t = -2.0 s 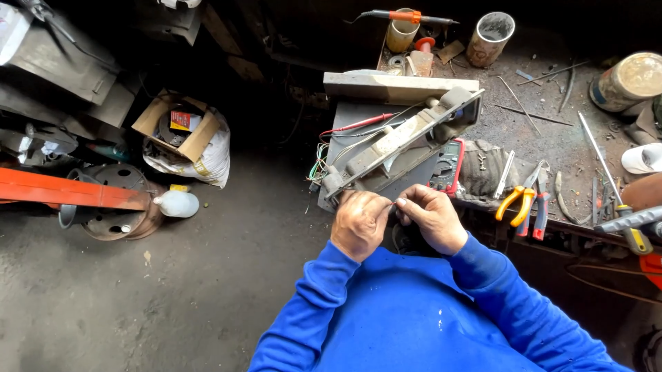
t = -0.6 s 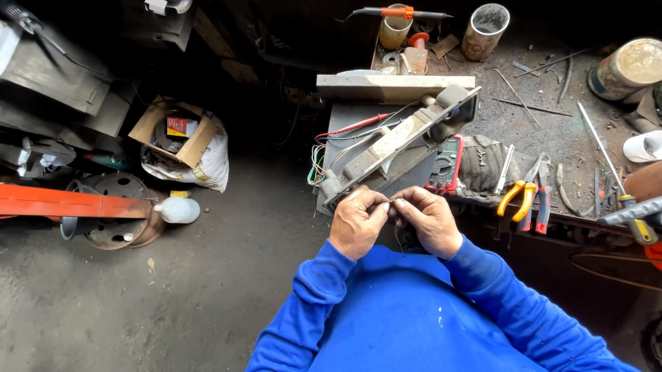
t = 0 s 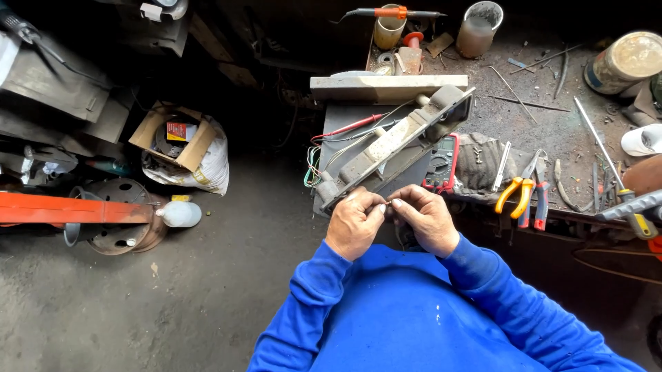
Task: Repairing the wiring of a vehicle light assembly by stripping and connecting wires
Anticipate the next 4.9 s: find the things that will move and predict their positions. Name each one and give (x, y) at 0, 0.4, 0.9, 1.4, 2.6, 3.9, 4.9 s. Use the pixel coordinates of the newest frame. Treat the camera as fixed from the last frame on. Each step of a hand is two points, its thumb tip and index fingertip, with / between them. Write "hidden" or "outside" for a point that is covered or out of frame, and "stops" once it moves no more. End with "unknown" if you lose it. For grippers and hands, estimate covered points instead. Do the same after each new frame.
red and blue handled cutting pliers: (538, 195) (538, 195) (538, 195) (538, 195) (538, 195) (540, 191) (473, 226)
short red wire: (388, 204) (386, 203) (386, 203) (387, 203) (385, 206) hidden (371, 212)
left hand: (382, 206)/(385, 206) (382, 205)/(384, 206) (381, 205)/(384, 208) (380, 204)/(383, 208) (381, 207)/(383, 206) (379, 219)/(381, 210) (394, 232)/(376, 229)
right hand: (394, 201)/(388, 202) (393, 203)/(387, 206) (393, 203)/(387, 206) (394, 205)/(386, 206) (392, 209)/(387, 203) (522, 217)/(534, 206) (456, 242)/(461, 241)

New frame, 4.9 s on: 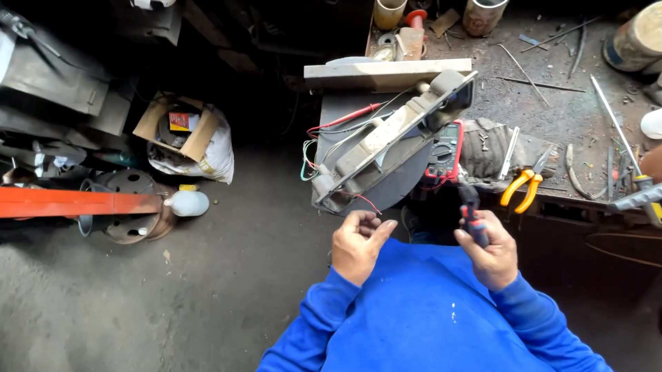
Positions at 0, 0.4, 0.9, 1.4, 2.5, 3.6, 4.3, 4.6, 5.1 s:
red and blue handled cutting pliers: (473, 217) (425, 208) (374, 198) (393, 224) (397, 226) (388, 227) (387, 230) stops
short red wire: (368, 204) (356, 204) (329, 212) (348, 205) (342, 212) (339, 213) (335, 212) stops
left hand: (392, 223)/(374, 220) (362, 222)/(359, 220) (313, 222)/(328, 224) (328, 233)/(341, 230) (341, 236)/(349, 237) (334, 236)/(343, 240) (332, 237)/(335, 233) stops
right hand: (456, 232)/(462, 231) (426, 225)/(428, 218) (409, 211)/(387, 194) (417, 244)/(399, 239) (424, 246)/(404, 243) (418, 244)/(410, 246) (419, 249)/(407, 252) (416, 250)/(400, 254) (415, 241)/(399, 246)

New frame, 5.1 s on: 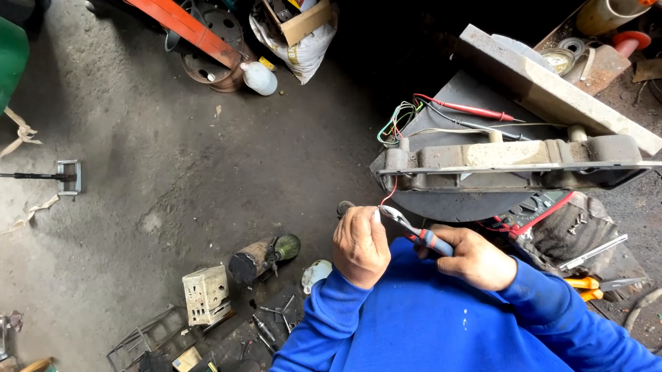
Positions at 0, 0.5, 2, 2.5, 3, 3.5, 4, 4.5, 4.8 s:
red and blue handled cutting pliers: (419, 234) (418, 233) (430, 250) (458, 276) (487, 328) (541, 371) (578, 356) outside outside
orange handled long-nose pliers: (592, 286) (592, 286) (592, 286) (592, 286) (592, 286) (592, 286) (592, 286) (616, 292) (544, 300)
short red wire: (391, 193) (392, 192) (419, 197) stops
left hand: (372, 214)/(375, 210) (373, 213)/(378, 212) (381, 224)/(388, 227) (414, 240)/(417, 242) (477, 261)/(478, 261) (573, 226)/(573, 224) (598, 241)/(602, 239) (615, 300)/(598, 292) (520, 312)/(534, 306)
right hand: (436, 265)/(418, 258) (435, 269)/(431, 267) (444, 279)/(427, 268) (462, 299)/(462, 296) (457, 337)/(461, 333) outside (550, 371)/(552, 366) outside outside

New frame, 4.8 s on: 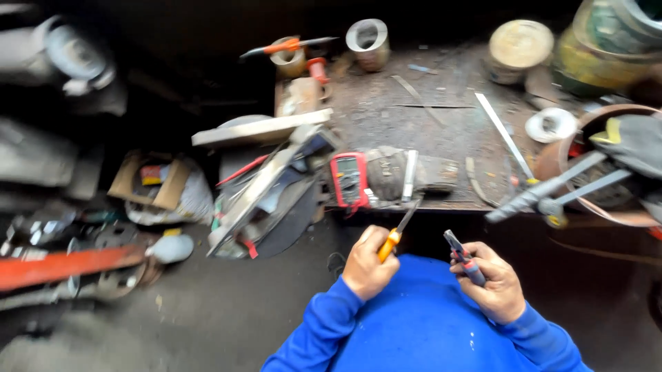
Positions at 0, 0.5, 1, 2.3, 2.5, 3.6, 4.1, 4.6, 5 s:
red and blue handled cutting pliers: (463, 258) (344, 268) (307, 276) (287, 269) (290, 265) (292, 264) (299, 262) (285, 269) (295, 268)
orange handled long-nose pliers: (394, 237) (255, 291) (262, 279) (253, 280) (254, 280) (257, 279) (255, 280) (255, 278) (267, 274)
short red wire: (251, 249) (251, 249) (251, 249) (250, 246) (264, 242) (267, 241) (269, 240) (252, 246) (255, 242)
left hand: (390, 257)/(391, 246) (255, 315)/(263, 304) (262, 302)/(263, 300) (250, 307)/(247, 304) (252, 307)/(248, 304) (254, 303)/(253, 305) (252, 304)/(249, 306) (248, 306)/(245, 303) (262, 300)/(266, 300)
right hand: (458, 278)/(452, 273) (359, 284)/(347, 271) (328, 290)/(322, 277) (304, 289)/(292, 272) (310, 282)/(304, 267) (311, 286)/(304, 270) (319, 283)/(314, 272) (297, 300)/(284, 276) (306, 298)/(295, 270)

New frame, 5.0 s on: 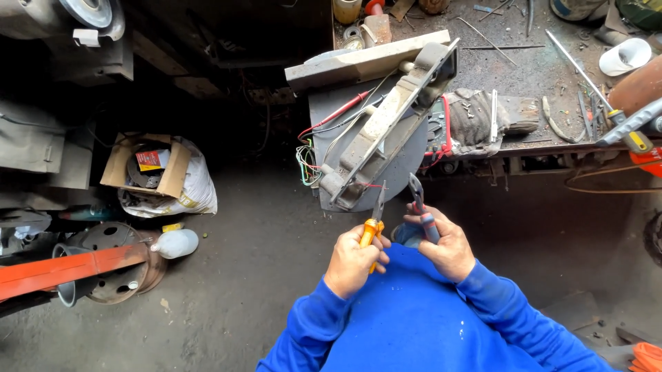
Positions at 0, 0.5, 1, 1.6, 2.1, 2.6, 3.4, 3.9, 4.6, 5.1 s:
red and blue handled cutting pliers: (422, 208) (470, 197) (557, 139) (531, 111) (546, 109) (548, 118) stops
orange handled long-nose pliers: (372, 225) (429, 223) (517, 170) (515, 138) (527, 136) stops
red multimeter probe: (345, 107) (345, 107) (345, 107) (345, 107) (345, 107) (345, 107) (351, 101) (342, 110) (268, 90) (261, 241)
black multimeter probe: (353, 117) (353, 117) (353, 117) (353, 117) (353, 117) (353, 117) (355, 108) (346, 115) (287, 61) (258, 221)
left hand: (377, 252)/(383, 251) (426, 246)/(428, 232) (539, 214)/(519, 175) (417, 244)/(402, 240) (380, 250)/(370, 249) (328, 258)/(320, 256) (342, 122)/(343, 108) (323, 119)/(324, 113) (268, 111)/(268, 105) (269, 249)/(269, 242)
right hand: (421, 244)/(405, 216) (450, 223)/(446, 209) (514, 156)/(522, 154) (515, 126)/(539, 116) (531, 125)/(561, 100) (430, 204)/(426, 193) (413, 265)/(417, 258) (432, 250)/(436, 243) (410, 248)/(410, 241) (322, 265)/(314, 237)

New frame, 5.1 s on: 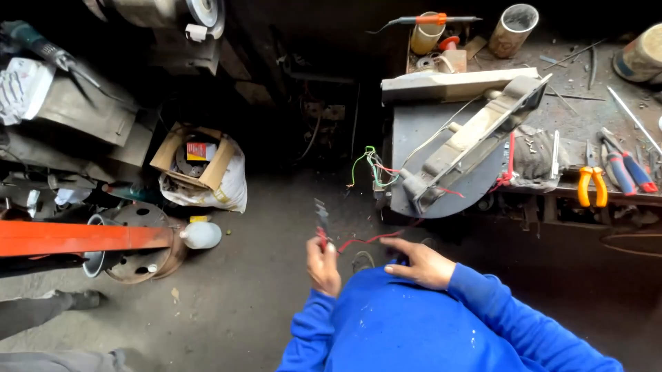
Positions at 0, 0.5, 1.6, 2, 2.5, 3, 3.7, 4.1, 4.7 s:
red multimeter probe: (323, 238) (371, 246) (373, 228) (375, 227) (376, 227) (375, 227) (377, 227) (373, 240) (489, 241)
black multimeter probe: (322, 218) (447, 248) (467, 249) (459, 230) (460, 211) (458, 210) (458, 210) (461, 221) (491, 239)
left hand: (328, 247)/(327, 241) (373, 248)/(377, 249) (380, 231)/(383, 224) (380, 231)/(383, 225) (379, 232)/(383, 226) (380, 233)/(383, 227) (380, 232)/(383, 226) (379, 240)/(381, 238) (500, 249)/(501, 242)
right hand: (388, 267)/(379, 241) (436, 249)/(431, 235) (471, 244)/(458, 238) (461, 225)/(456, 213) (460, 209)/(465, 199) (458, 208)/(462, 201) (458, 207)/(463, 199) (465, 221)/(474, 205) (503, 239)/(493, 226)

